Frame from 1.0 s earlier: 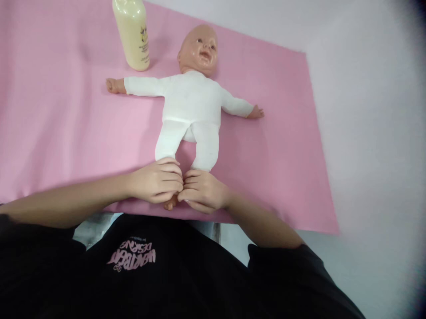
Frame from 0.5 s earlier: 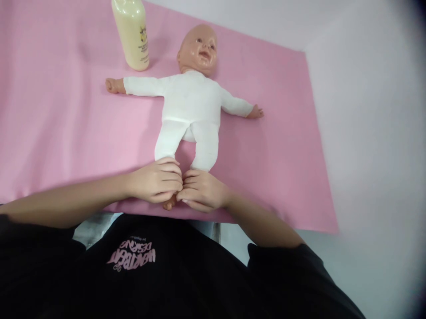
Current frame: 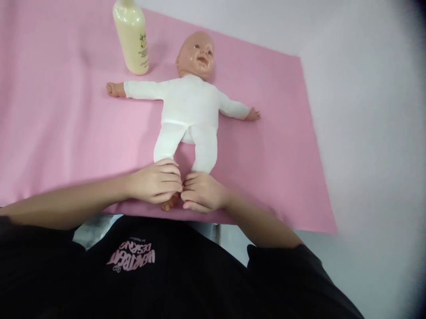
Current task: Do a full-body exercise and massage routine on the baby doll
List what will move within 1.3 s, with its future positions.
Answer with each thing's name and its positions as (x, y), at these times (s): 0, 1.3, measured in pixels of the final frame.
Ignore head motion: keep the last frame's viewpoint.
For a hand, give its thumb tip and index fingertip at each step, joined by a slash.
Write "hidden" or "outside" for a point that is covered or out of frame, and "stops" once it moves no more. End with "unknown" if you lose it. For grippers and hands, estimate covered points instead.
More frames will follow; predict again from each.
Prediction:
left hand: (176, 190)/(179, 195) (170, 147)/(173, 130)
right hand: (181, 209)/(189, 204) (199, 145)/(199, 130)

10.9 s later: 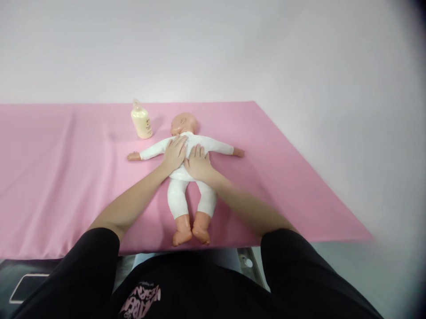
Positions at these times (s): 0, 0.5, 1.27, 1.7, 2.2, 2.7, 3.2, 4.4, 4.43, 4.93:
left hand: (184, 146)/(187, 138) (184, 142)/(185, 135) (181, 148)/(181, 134) (183, 149)/(182, 136) (206, 171)/(206, 152) (186, 148)/(179, 135) (165, 142)/(163, 145) (204, 182)/(198, 160) (205, 183)/(199, 161) (201, 184)/(203, 165)
right hand: (184, 159)/(192, 146) (186, 152)/(187, 137) (178, 165)/(185, 148) (187, 150)/(187, 136) (200, 142)/(203, 136) (212, 140)/(212, 141) (216, 140)/(217, 144) (191, 149)/(186, 139) (191, 150)/(185, 140) (183, 159)/(174, 155)

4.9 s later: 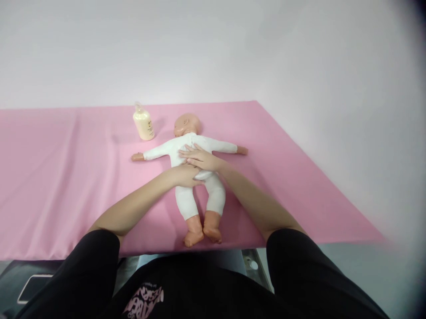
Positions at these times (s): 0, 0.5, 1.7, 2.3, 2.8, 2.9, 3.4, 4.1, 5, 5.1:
left hand: (203, 185)/(206, 165) (203, 191)/(208, 162) (193, 159)/(192, 153) (189, 147)/(192, 150) (191, 151)/(198, 150) (190, 149)/(195, 147) (189, 148)/(192, 143) (189, 150)/(185, 138) stops
right hand: (185, 160)/(176, 156) (188, 153)/(182, 146) (191, 151)/(193, 138) (188, 154)/(194, 142) (180, 167)/(174, 157) (182, 166)/(175, 156) (186, 157)/(177, 153) (189, 153)/(183, 140) (186, 164)/(190, 150) (185, 167)/(188, 150)

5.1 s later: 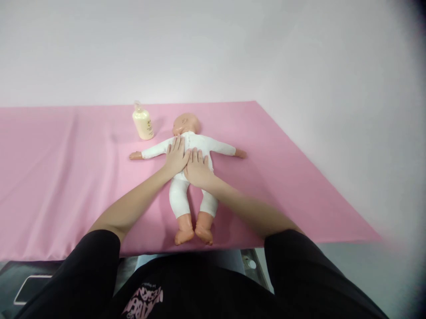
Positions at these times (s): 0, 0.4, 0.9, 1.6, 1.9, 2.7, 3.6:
left hand: (188, 150)/(184, 137) (187, 149)/(185, 138) (192, 152)/(193, 143) (199, 163)/(203, 168) (186, 145)/(192, 142) (179, 144)/(177, 136) (172, 143)/(170, 145)
right hand: (184, 166)/(187, 150) (186, 157)/(181, 144) (193, 149)/(193, 136) (200, 145)/(203, 136) (193, 150)/(199, 139) (197, 146)/(200, 134) (203, 143)/(202, 137)

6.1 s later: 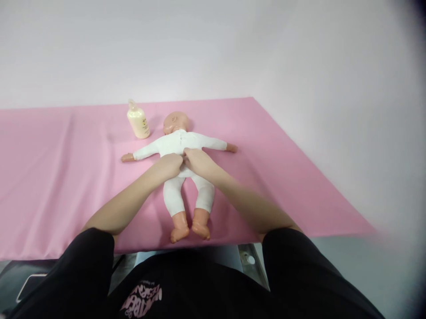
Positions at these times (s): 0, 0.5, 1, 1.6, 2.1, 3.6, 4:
right hand: (185, 158)/(183, 158) (190, 157)/(185, 160) (188, 152)/(185, 150) (189, 149)/(186, 151) (189, 147)/(184, 149) (190, 146)/(185, 140) (190, 146)/(185, 138)

